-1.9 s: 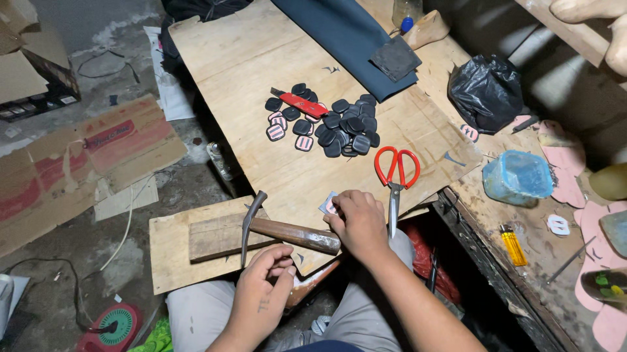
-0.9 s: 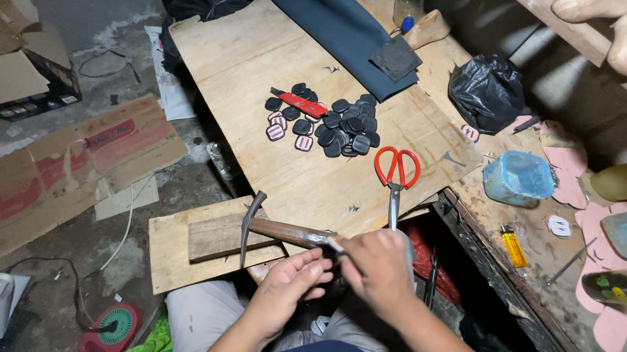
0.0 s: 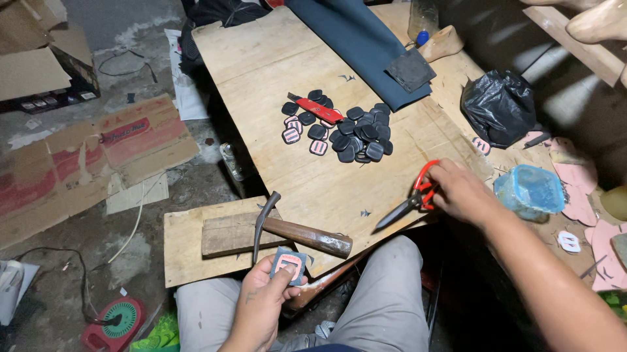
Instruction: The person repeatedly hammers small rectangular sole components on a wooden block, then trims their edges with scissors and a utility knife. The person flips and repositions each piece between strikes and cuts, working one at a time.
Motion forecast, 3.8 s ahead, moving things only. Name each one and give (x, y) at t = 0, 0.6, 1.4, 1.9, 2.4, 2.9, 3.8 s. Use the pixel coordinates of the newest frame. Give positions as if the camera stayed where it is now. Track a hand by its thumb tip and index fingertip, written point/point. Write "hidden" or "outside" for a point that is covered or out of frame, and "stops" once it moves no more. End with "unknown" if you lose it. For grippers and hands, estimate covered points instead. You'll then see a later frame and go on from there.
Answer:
red-handled scissors: (415, 199) (355, 268) (337, 282) (338, 283) (349, 292) (348, 292) (361, 299)
pink-and-black sole piece: (288, 265) (311, 266) (299, 247) (303, 250) (302, 257) (312, 264) (307, 272)
left hand: (291, 266)/(297, 261) (307, 266)/(318, 252) (301, 245)/(312, 242) (307, 248)/(316, 244) (308, 253)/(319, 250) (317, 261)/(320, 255) (317, 274)/(324, 273)
right hand: (431, 199)/(427, 182) (397, 267)/(338, 294) (336, 304)/(323, 287) (341, 300)/(324, 290) (350, 310)/(345, 300) (346, 314)/(341, 300) (365, 322)/(362, 313)

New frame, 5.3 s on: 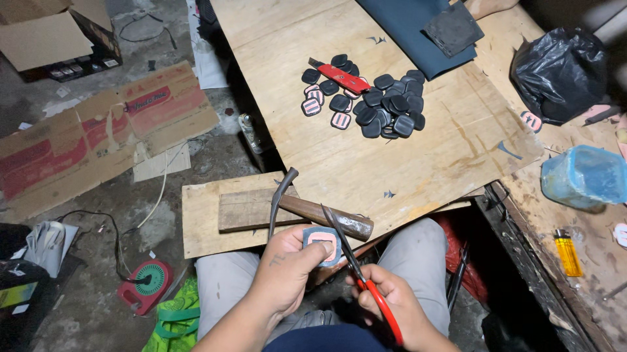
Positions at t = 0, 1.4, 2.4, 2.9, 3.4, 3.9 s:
red-handled scissors: (361, 277) (363, 279) (390, 196) (385, 162) stops
wooden-handled hammer: (315, 211) (315, 211) (315, 211) (315, 211) (297, 201) (229, 142)
pink-and-black sole piece: (322, 245) (323, 251) (305, 245) (220, 220) (231, 209) (239, 204)
left hand: (329, 246)/(338, 241) (331, 255)/(335, 244) (313, 251)/(313, 239) (221, 220)/(223, 211) (227, 210)/(230, 203) (233, 205)/(232, 197)
right hand: (360, 295)/(350, 283) (362, 298)/(353, 286) (401, 219)/(413, 202) (392, 179)/(401, 162) (321, 225)/(324, 195) (232, 175)/(246, 158)

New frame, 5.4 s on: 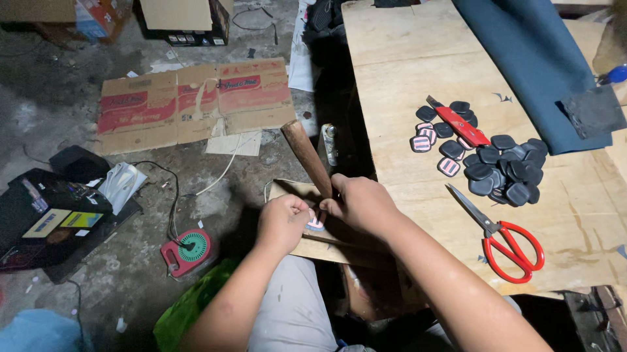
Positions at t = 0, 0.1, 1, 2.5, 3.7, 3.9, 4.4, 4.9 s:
right hand: (325, 204)/(338, 191) (331, 208)/(343, 193) (331, 211)/(344, 197) (332, 212)/(343, 198) (331, 213)/(343, 199) (329, 210)/(341, 196) (328, 210)/(341, 196) (332, 215)/(344, 201)

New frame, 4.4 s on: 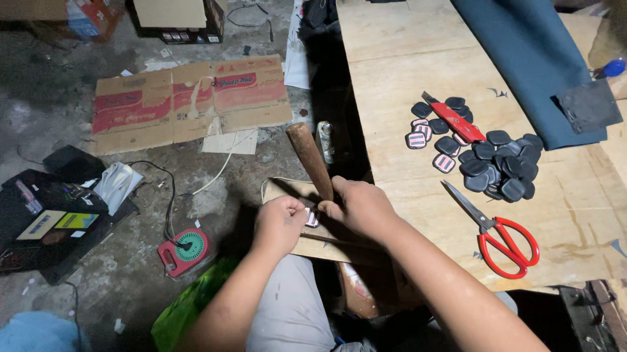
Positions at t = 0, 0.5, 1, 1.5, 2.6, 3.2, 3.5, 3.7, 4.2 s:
wooden-handled hammer: (315, 170) (317, 175) (322, 178) (329, 178) (322, 180) (318, 177) (322, 174) (311, 177) (302, 183)
right hand: (324, 207)/(337, 193) (328, 213)/(339, 198) (332, 213)/(343, 199) (333, 217)/(345, 203) (329, 216)/(339, 202) (327, 215)/(338, 201) stops

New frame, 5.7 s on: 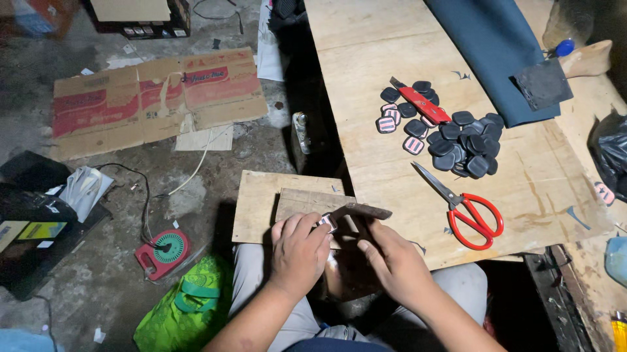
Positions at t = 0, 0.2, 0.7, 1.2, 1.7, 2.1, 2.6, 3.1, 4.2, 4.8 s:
wooden-handled hammer: (359, 219) (345, 215) (388, 212) (359, 218) (373, 222) (370, 215) (364, 223) (361, 234) (421, 242) (421, 242)
pink-and-black sole piece: (326, 223) (322, 224) (329, 221) (328, 220) (330, 222) (329, 222) (332, 218) (335, 215) (397, 237) (467, 163)
left hand: (329, 239)/(329, 226) (330, 238)/(329, 227) (337, 237)/(333, 228) (328, 238)/(331, 225) (335, 233)/(327, 213) (335, 236)/(331, 211) (341, 232)/(331, 205) (332, 242)/(330, 208) (361, 248)/(363, 239) (327, 195)/(325, 198)
right hand: (364, 246)/(368, 226) (351, 238)/(354, 218) (371, 236)/(377, 213) (364, 243)/(368, 220) (362, 249)/(363, 226) (369, 244)/(372, 220) (365, 249)/(368, 226) (362, 254)/(364, 233) (413, 242)/(412, 230) (442, 217)/(462, 197)

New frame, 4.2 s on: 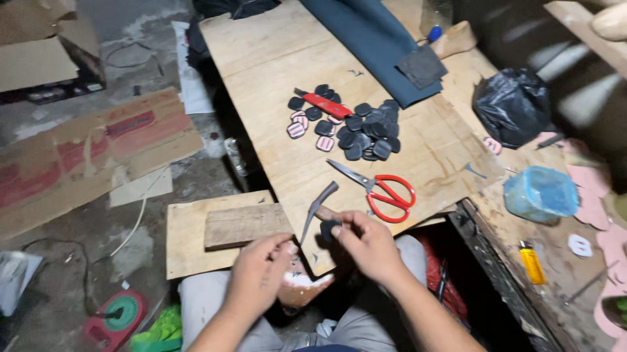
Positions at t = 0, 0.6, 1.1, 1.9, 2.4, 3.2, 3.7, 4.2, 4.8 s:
red-handled scissors: (376, 188) (370, 188) (389, 193) stops
wooden-handled hammer: (325, 212) (325, 212) (325, 212) (325, 212) (325, 212) (325, 212) (332, 216) (341, 204) (188, 172)
pink-and-black sole piece: (330, 230) (376, 146) stops
pink-and-black sole piece: (492, 145) (492, 145) (492, 145) (479, 138) (469, 132) (289, 257) (218, 236) (222, 225) (224, 224)
left hand: (288, 249)/(291, 240) (256, 209)/(257, 212) (258, 203)/(256, 205) (261, 202)/(256, 201) (264, 211)/(261, 205) (286, 266)/(282, 246) (213, 235)/(213, 227) (215, 222)/(215, 219) (215, 222)/(211, 220)
right hand: (337, 230)/(337, 219) (362, 200)/(373, 178) (383, 203)/(384, 187) (488, 137)/(515, 141) (464, 136)/(474, 122) (306, 256)/(307, 249) (347, 253)/(342, 208) (338, 215)/(353, 182) (214, 206)/(222, 185)

